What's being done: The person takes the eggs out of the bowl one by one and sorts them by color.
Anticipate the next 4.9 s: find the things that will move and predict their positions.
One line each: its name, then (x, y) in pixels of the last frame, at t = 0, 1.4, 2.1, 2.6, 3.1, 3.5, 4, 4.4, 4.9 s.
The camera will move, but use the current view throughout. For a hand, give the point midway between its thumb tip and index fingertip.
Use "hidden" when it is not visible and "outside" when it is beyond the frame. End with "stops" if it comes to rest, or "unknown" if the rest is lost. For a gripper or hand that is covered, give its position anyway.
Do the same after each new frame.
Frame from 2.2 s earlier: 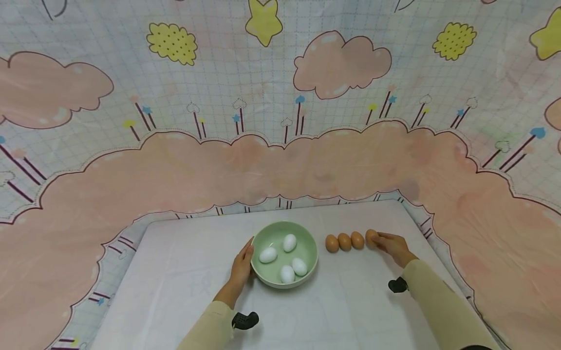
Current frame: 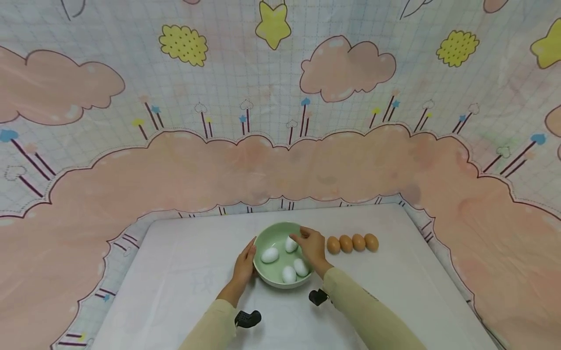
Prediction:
white egg: (291, 244) (291, 243) (290, 245) (290, 241) (295, 248) (305, 250) (323, 253) (333, 260) (339, 264)
right hand: (289, 231) (283, 241) (283, 241) (284, 237) (288, 244) (299, 247) (318, 249) (328, 255) (334, 261)

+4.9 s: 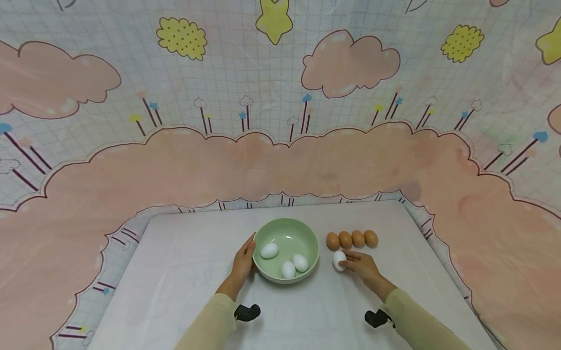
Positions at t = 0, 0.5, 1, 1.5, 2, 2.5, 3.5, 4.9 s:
right hand: (334, 258) (334, 259) (335, 258) (337, 250) (307, 243) (292, 250) (289, 265) (296, 252)

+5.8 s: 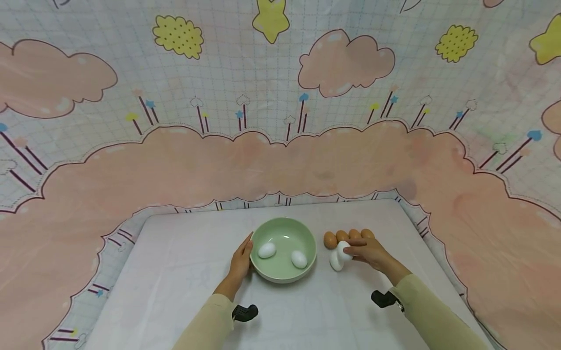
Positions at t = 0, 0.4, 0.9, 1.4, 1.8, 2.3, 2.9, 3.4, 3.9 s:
white egg: (345, 251) (351, 255) (352, 260) stops
white egg: (299, 259) (299, 259) (299, 259) (299, 259) (299, 259) (299, 259) (299, 259) (286, 269) (282, 268)
right hand: (337, 246) (344, 250) (345, 256) (345, 257) (347, 253) (323, 238) (291, 246) (280, 260) (277, 266)

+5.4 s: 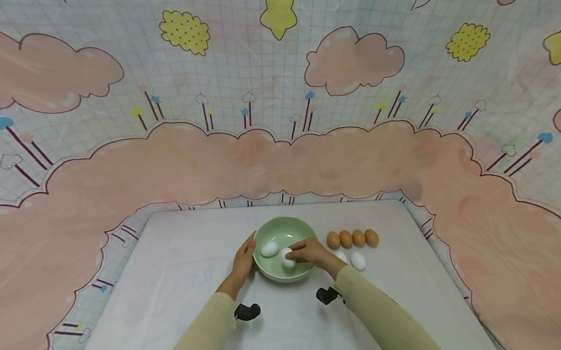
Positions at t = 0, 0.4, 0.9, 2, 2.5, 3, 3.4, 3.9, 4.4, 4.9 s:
white egg: (288, 258) (296, 258) (311, 254) (366, 253) (374, 257) stops
right hand: (281, 254) (289, 254) (303, 251) (360, 248) (367, 252) (366, 254) (366, 253) (341, 224) (275, 236) (262, 242)

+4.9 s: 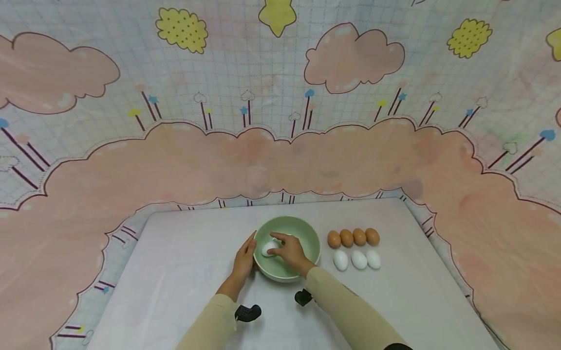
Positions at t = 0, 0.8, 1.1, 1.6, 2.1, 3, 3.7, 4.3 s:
white egg: (270, 249) (270, 249) (271, 250) (275, 248) (278, 250) (286, 252) (303, 250) (327, 248)
right hand: (262, 241) (264, 248) (263, 248) (268, 248) (272, 250) (281, 252) (298, 249) (321, 246)

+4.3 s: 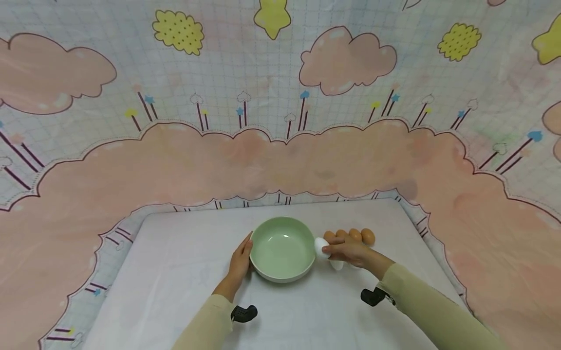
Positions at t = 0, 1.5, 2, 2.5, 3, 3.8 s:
white egg: (323, 248) (382, 250) stops
right hand: (317, 246) (378, 248) stops

